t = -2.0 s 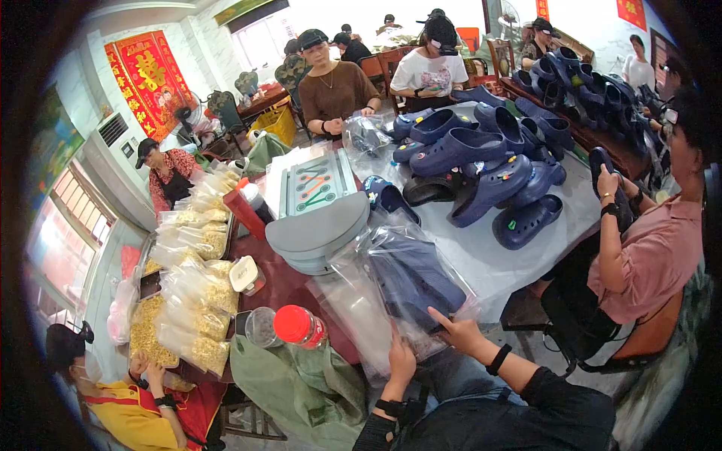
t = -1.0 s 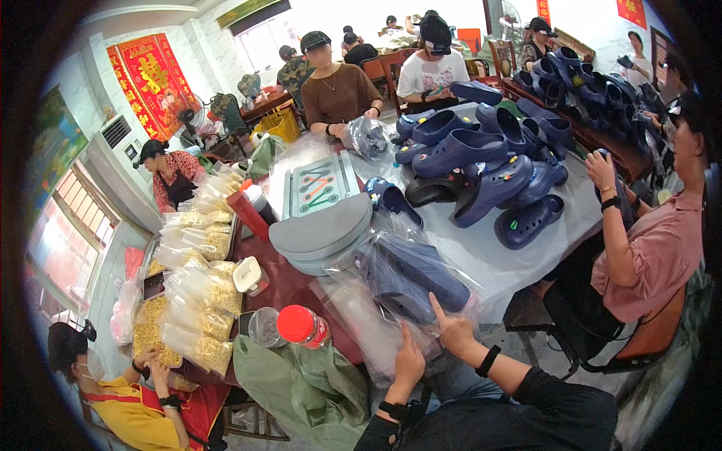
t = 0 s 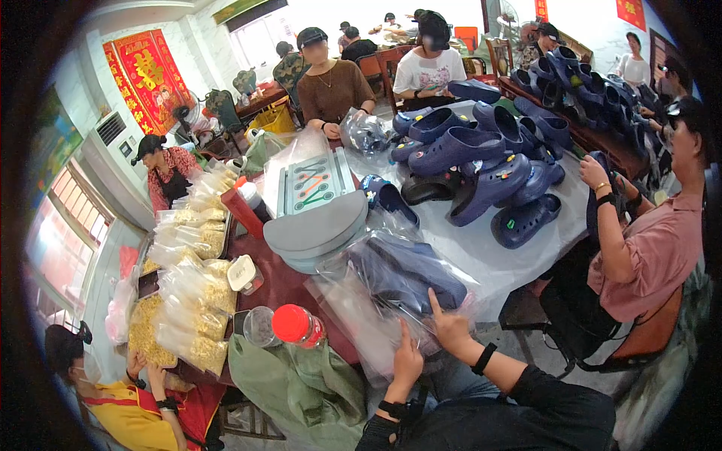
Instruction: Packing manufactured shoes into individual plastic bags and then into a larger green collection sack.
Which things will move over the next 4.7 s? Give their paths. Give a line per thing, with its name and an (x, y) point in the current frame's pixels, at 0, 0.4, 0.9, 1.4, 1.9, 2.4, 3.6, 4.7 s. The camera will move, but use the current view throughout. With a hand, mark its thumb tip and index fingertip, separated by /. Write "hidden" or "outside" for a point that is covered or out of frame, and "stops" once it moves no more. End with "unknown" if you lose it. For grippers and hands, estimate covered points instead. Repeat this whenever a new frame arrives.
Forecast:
left hand: (415, 342)/(400, 319) (414, 340)/(402, 319) (412, 341)/(397, 320) (414, 343)/(396, 320) (405, 342)/(396, 320) (407, 343)/(404, 325) (310, 411)/(311, 411) (278, 435)/(283, 425)
right hand: (425, 321)/(433, 291) (424, 321)/(434, 289) (426, 324)/(434, 293) (434, 346)/(436, 321) (424, 361)/(415, 317) (435, 326)/(424, 297) (500, 287)/(482, 279) (333, 415)/(314, 404)

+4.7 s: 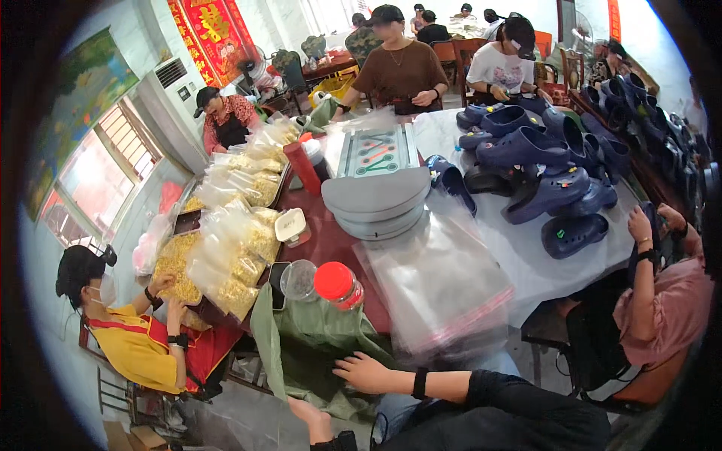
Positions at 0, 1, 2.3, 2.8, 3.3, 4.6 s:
navy clog with green charm: (574, 235) (574, 235) (574, 235) (566, 245) (548, 263) (476, 269)
left hand: (284, 392)/(291, 383) (427, 325)/(420, 307) (435, 318)/(431, 300) (434, 318)/(430, 300) (434, 317)/(431, 299) (444, 321)/(443, 303)
right hand: (345, 382)/(330, 368) (462, 300)/(464, 284) (541, 236)/(563, 222) (570, 232)/(580, 239) (550, 252)/(557, 260) (474, 301)/(476, 289)

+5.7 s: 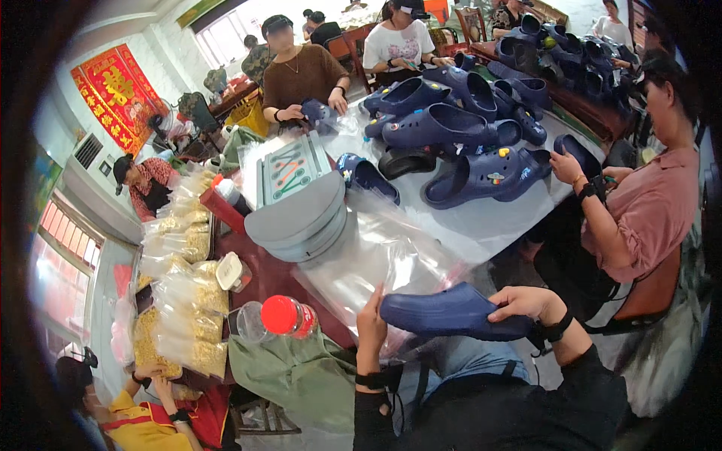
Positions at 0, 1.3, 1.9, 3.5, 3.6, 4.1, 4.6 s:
navy clog with green charm: (453, 313) (423, 304) (404, 286) (420, 292) (422, 290) (422, 285) (416, 287)
left hand: (383, 299)/(380, 282) (390, 302)/(388, 282) (392, 306)/(398, 286) (425, 319)/(438, 297) (428, 320)/(441, 299) (391, 309)/(366, 294) (381, 310)/(364, 300)
right hand: (489, 320)/(478, 320) (435, 324)/(438, 322) (409, 300)/(412, 304) (436, 325)/(440, 319) (437, 322)/(440, 316) (443, 297)/(435, 299) (438, 297)/(428, 299)

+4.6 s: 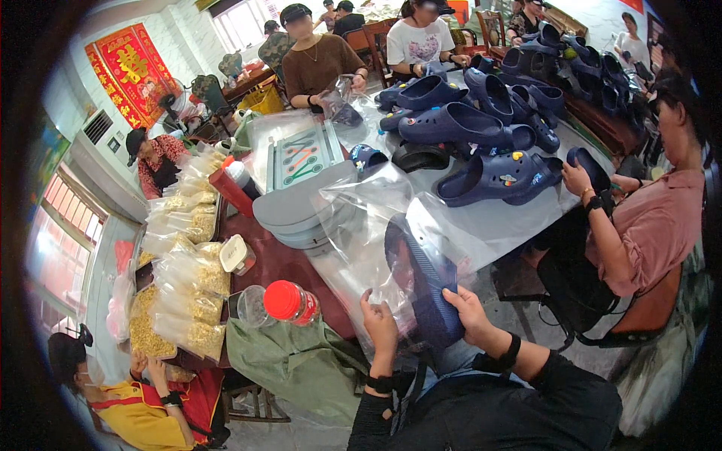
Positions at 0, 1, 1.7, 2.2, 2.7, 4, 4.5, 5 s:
navy clog with green charm: (424, 280) (422, 248) (418, 243) (418, 247) (401, 242) (404, 236) stops
navy clog with blue and white charms: (371, 161) (371, 161) (371, 161) (371, 161) (371, 161) (371, 161) (380, 172) (409, 184)
clear plastic bag: (389, 248) (393, 256) (389, 255) (385, 257) (380, 264) (379, 250) (378, 252) (381, 256)
left hand: (386, 301)/(370, 290) (398, 318)/(381, 294) (393, 312)/(393, 294) (389, 318)/(388, 301) (398, 322)/(396, 303) (407, 299)/(400, 284) stops
right hand: (445, 292)/(435, 294) (426, 266)/(423, 264) (422, 258)/(418, 257) (430, 310)/(426, 271) (433, 300)/(429, 274) (410, 200)/(410, 196) (426, 200)/(427, 192) (455, 181)/(450, 156)

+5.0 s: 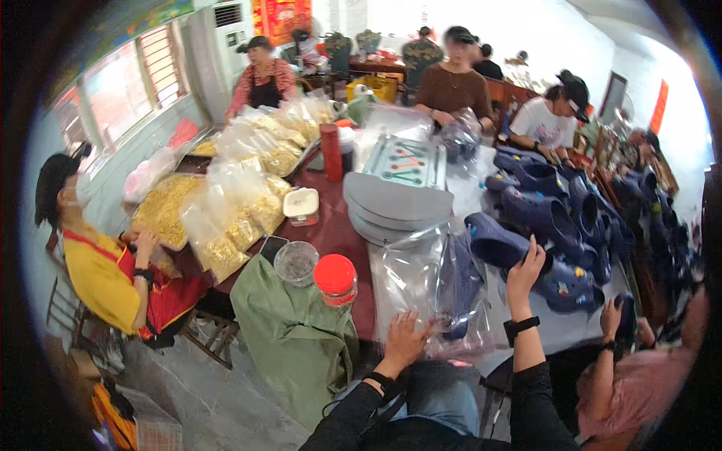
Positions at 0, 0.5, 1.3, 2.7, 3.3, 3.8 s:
navy clog with blue and white charms: (504, 245) (498, 353) (526, 367) (525, 355) (511, 346) (489, 335)
clear plastic bag: (429, 288) (424, 270) (439, 276) (442, 277) (449, 281) (441, 284)
left hand: (429, 335)/(432, 318) (397, 336)/(395, 317) (416, 321)/(415, 316) (424, 324)/(418, 302) (433, 328)/(428, 304) (434, 337)/(436, 315)
right hand: (525, 262)/(533, 240) (521, 348)/(519, 337) (528, 368)/(530, 357) (499, 377)/(512, 361) (479, 371)/(498, 355) (455, 376)/(475, 351)

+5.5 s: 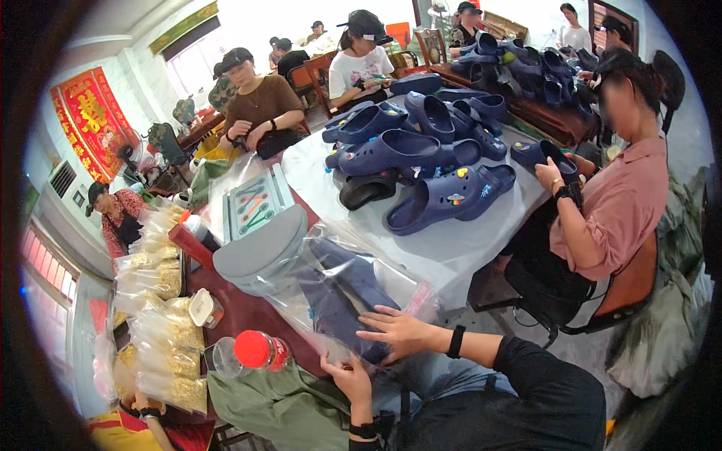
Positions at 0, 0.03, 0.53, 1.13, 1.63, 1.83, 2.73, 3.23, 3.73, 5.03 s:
navy clog with green charm: (352, 277) (351, 277) (353, 277) (353, 279) (354, 272) (352, 275) (353, 279) (350, 279) (351, 281) (340, 294)
navy clog with blue and white charms: (336, 316) (335, 316) (337, 315) (341, 314) (345, 300) (339, 306) (330, 304) (328, 300) (325, 308) (326, 313)
clear plastic bag: (333, 293) (332, 293) (335, 293) (338, 295) (338, 290) (336, 290) (334, 295) (334, 295) (335, 299) (342, 309)
left hand: (350, 356)/(330, 347) (348, 356)/(330, 349) (357, 361)/(354, 356) (362, 360)/(359, 355) (363, 352)/(361, 356) (363, 351)/(360, 355) (366, 347)/(366, 355) (374, 353)/(371, 362) (372, 355)/(368, 364) (372, 357)/(372, 356)
right hand: (385, 361)/(357, 333) (385, 362)/(356, 333) (383, 359)/(358, 332) (382, 355)/(383, 328) (380, 341)/(392, 319) (378, 350)/(379, 317) (380, 341)/(371, 314) (382, 333)/(389, 325) (382, 339)/(379, 324) (394, 356)/(376, 336)

